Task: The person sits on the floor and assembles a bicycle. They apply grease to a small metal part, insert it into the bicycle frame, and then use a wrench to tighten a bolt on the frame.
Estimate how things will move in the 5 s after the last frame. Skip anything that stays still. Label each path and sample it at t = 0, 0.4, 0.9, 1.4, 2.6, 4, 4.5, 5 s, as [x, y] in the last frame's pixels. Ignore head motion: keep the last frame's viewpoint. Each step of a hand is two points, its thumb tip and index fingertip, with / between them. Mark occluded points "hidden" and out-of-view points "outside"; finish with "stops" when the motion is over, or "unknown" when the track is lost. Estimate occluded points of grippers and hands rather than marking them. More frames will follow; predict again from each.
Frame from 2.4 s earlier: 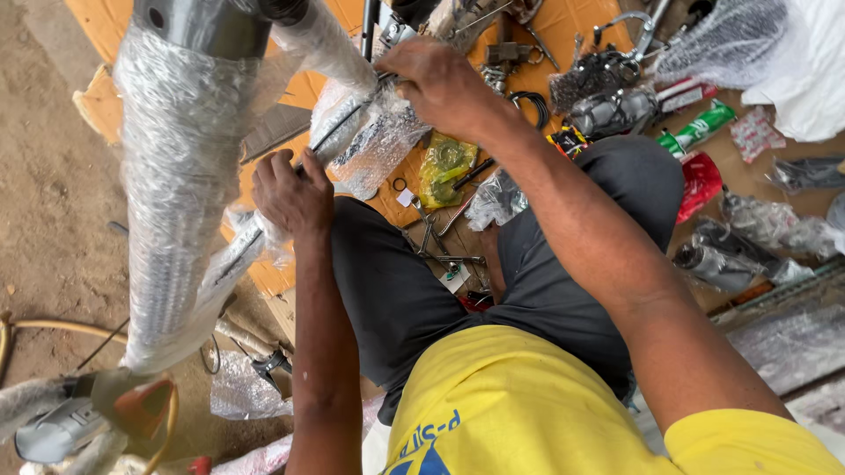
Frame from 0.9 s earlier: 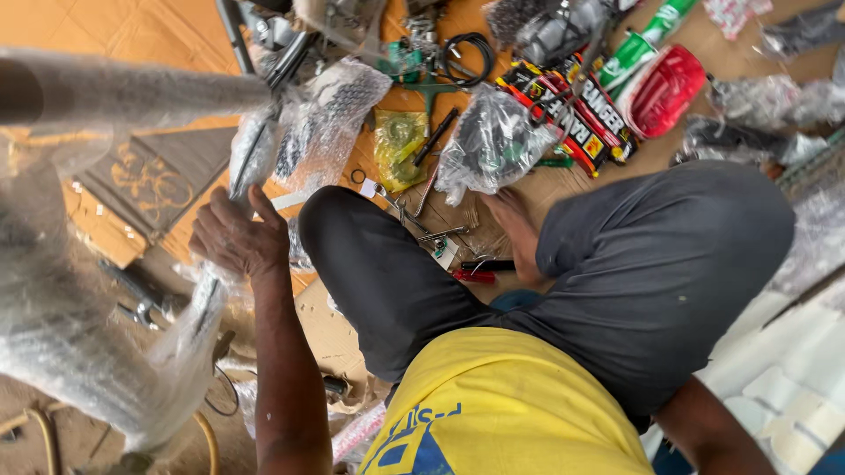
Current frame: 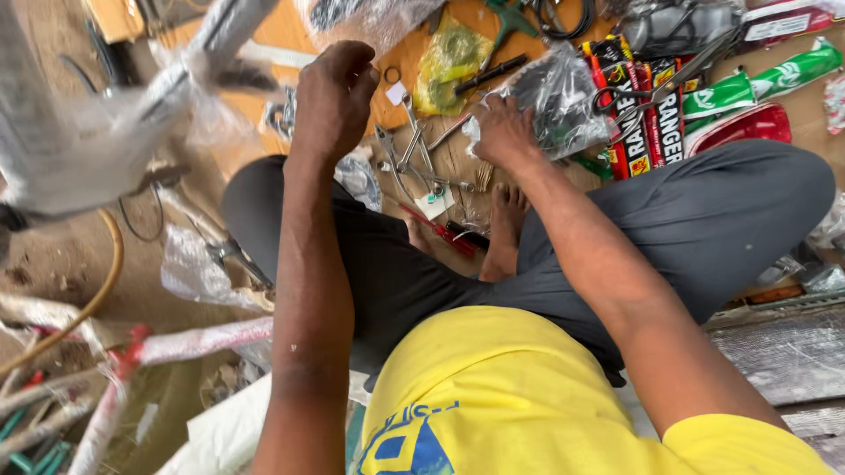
clear plastic bag of bearing parts: [552, 106] [570, 91] [466, 114] [463, 117] [459, 118] [470, 70] stops
black metal bearing cup: hidden hidden hidden [478, 122] [488, 114] outside outside outside
left hand: [373, 71]/[367, 55] [346, 103]/[346, 93] [448, 142]/[443, 121] [469, 126]/[468, 110] [493, 70]/[500, 105] outside outside outside
right hand: [484, 151]/[474, 111] [521, 85]/[520, 84] [506, 77]/[502, 69] [538, 126]/[549, 107] [528, 97]/[537, 83] outside [840, 216]/outside [766, 202]/[759, 171]

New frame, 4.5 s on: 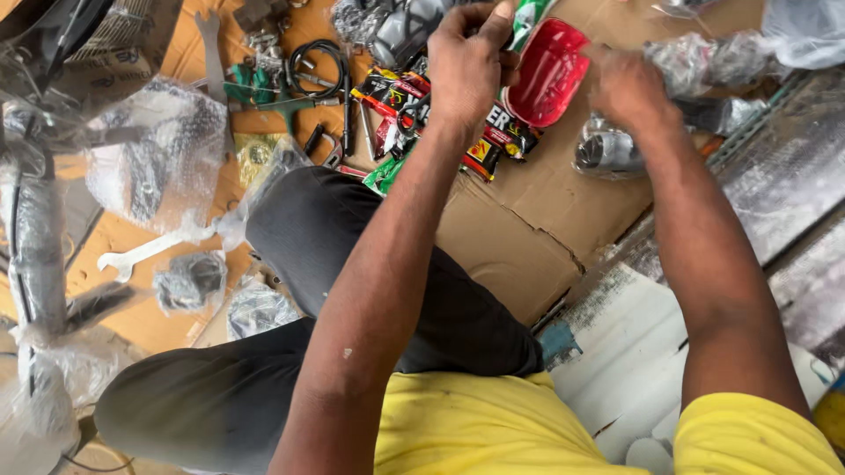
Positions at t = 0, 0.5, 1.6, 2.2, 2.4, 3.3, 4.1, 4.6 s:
black metal bearing cup: [486, 29] [486, 35] [462, 39] [461, 37] [463, 35] hidden [200, 265] [220, 273]
left hand: [508, 2]/[507, 13] [515, 22]/[502, 13] [492, 25]/[478, 23] [491, 22]/[475, 18] [492, 23]/[478, 20] [261, 213]/[272, 210] [199, 287]/[180, 251] [207, 287]/[203, 285]
right hand: [595, 90]/[581, 53] [570, 103]/[547, 85] [574, 113]/[554, 88] [571, 123]/[551, 98] [562, 126]/[540, 103] [313, 76]/[256, 21] [301, 287]/[231, 253] [295, 290]/[219, 251]

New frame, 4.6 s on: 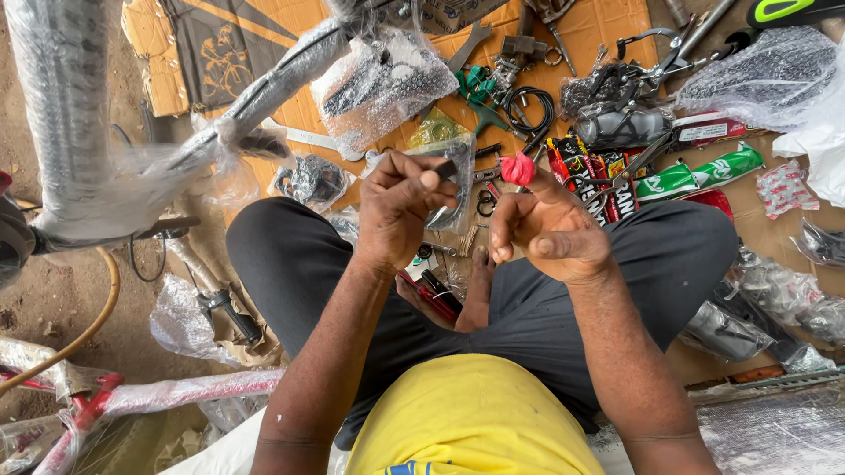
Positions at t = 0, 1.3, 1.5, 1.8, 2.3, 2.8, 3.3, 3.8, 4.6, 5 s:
black metal bearing cup: [445, 172] [469, 191] [465, 190] [461, 188] [462, 187] [455, 189] [452, 187] [456, 185] [446, 191] [453, 204]
left hand: [429, 172]/[419, 167] [452, 188]/[466, 164] [446, 185]/[465, 167] [443, 183]/[458, 161] [454, 202]/[456, 165] [436, 189]/[449, 167] [442, 201]/[444, 161] [452, 204]/[449, 165] [441, 213]/[435, 180] [446, 219]/[452, 180]
right hand: [542, 247]/[511, 167] [507, 226]/[509, 172] [494, 232]/[492, 177] [483, 232]/[477, 179] [497, 242]/[502, 176] [520, 231]/[514, 179] [480, 242]/[483, 170] [460, 248]/[484, 195] [482, 256]/[489, 180] [489, 248]/[485, 206]

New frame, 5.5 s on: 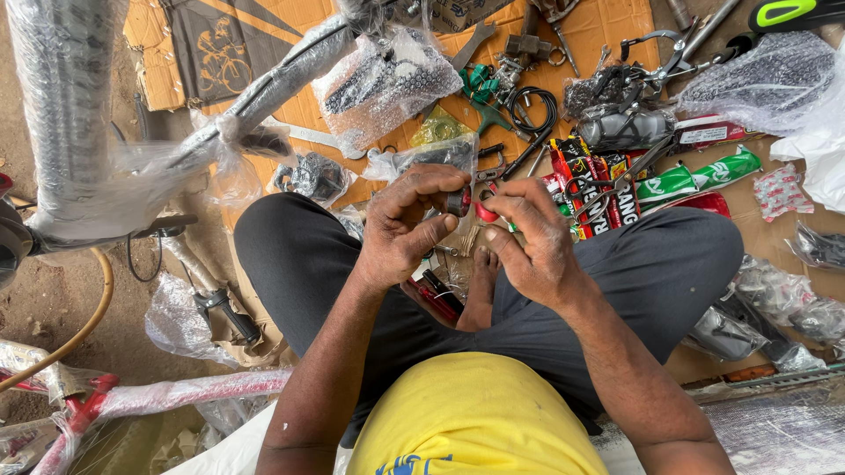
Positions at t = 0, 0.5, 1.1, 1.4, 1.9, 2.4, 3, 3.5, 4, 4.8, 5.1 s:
black metal bearing cup: [457, 201] [466, 209] [459, 209] [450, 196] [441, 180] hidden hidden hidden hidden hidden hidden
black metal bearing cup: [426, 254] [426, 254] [426, 254] [426, 254] [426, 254] hidden hidden [481, 187] [469, 183] stops
left hand: [457, 222]/[461, 184] [465, 229]/[471, 199] [439, 207]/[458, 187] [444, 214]/[441, 187] [442, 182]/[444, 166] [464, 205]/[460, 196] [426, 254]/[423, 253] [464, 182]/[465, 189] [441, 176]/[452, 150] [450, 185]/[446, 158] [455, 187]/[451, 151]
right hand: [489, 230]/[487, 205] [508, 209]/[490, 195] [496, 223]/[489, 202] [493, 252]/[497, 180] [536, 178]/[545, 121] [563, 167]/[584, 115] [591, 163]/[604, 110] [590, 169]/[587, 107] [468, 233]/[500, 163] [490, 198]/[475, 166] [493, 203]/[471, 193]

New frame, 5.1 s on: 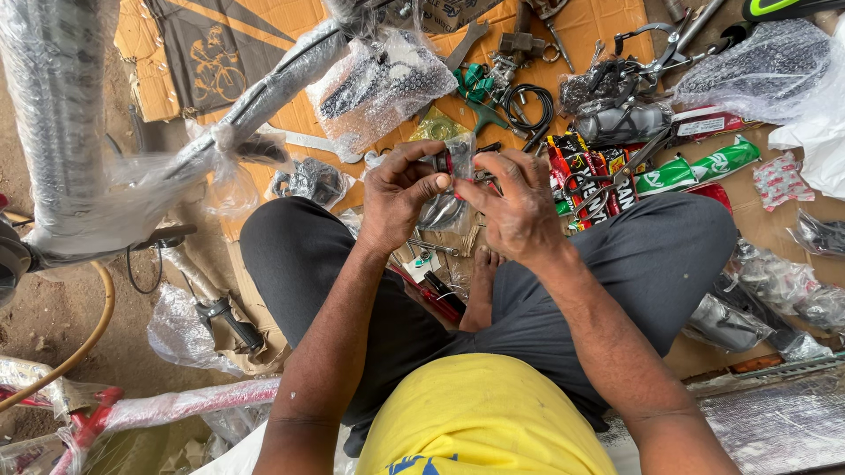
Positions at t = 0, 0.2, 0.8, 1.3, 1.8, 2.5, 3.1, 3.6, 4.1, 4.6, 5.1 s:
black metal bearing cup: [442, 162] [445, 169] [438, 161] [441, 164] [447, 165] [454, 178] [447, 170] [454, 177] [446, 176] [449, 182] [451, 183]
left hand: [445, 179]/[439, 144] [430, 171]/[437, 151] [436, 178]/[433, 141] [437, 180]/[430, 147] [438, 175]/[428, 140] [437, 177]/[447, 156] [443, 185]/[441, 148] [448, 191]/[451, 157] [440, 187]/[436, 160] [443, 195]/[435, 173] [443, 191]/[445, 147]
right hand: [484, 192]/[461, 183] [495, 191]/[489, 162] [488, 213]/[490, 144] [475, 210]/[479, 162] [480, 193]/[457, 163] [479, 191]/[470, 160] [459, 211]/[466, 170] [478, 193]/[478, 160] [473, 209]/[472, 173] [470, 228]/[459, 180] [474, 216]/[467, 178]

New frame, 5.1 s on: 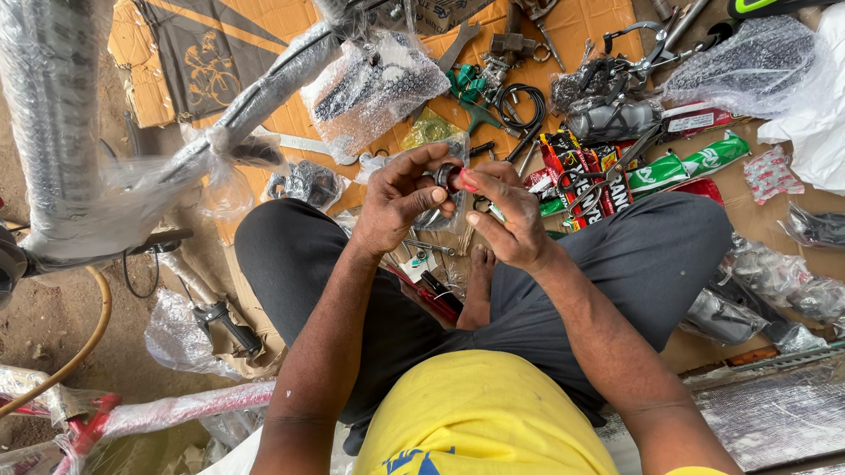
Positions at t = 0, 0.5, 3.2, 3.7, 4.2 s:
black metal bearing cup: [448, 177] [434, 172] [403, 124] [405, 118] [436, 116]
left hand: [440, 189]/[442, 147] [434, 190]/[425, 159] [405, 133]/[395, 108] [408, 133]/[397, 109] [427, 130]/[427, 94]
right hand: [471, 214]/[464, 176] [511, 208]/[517, 139] unknown

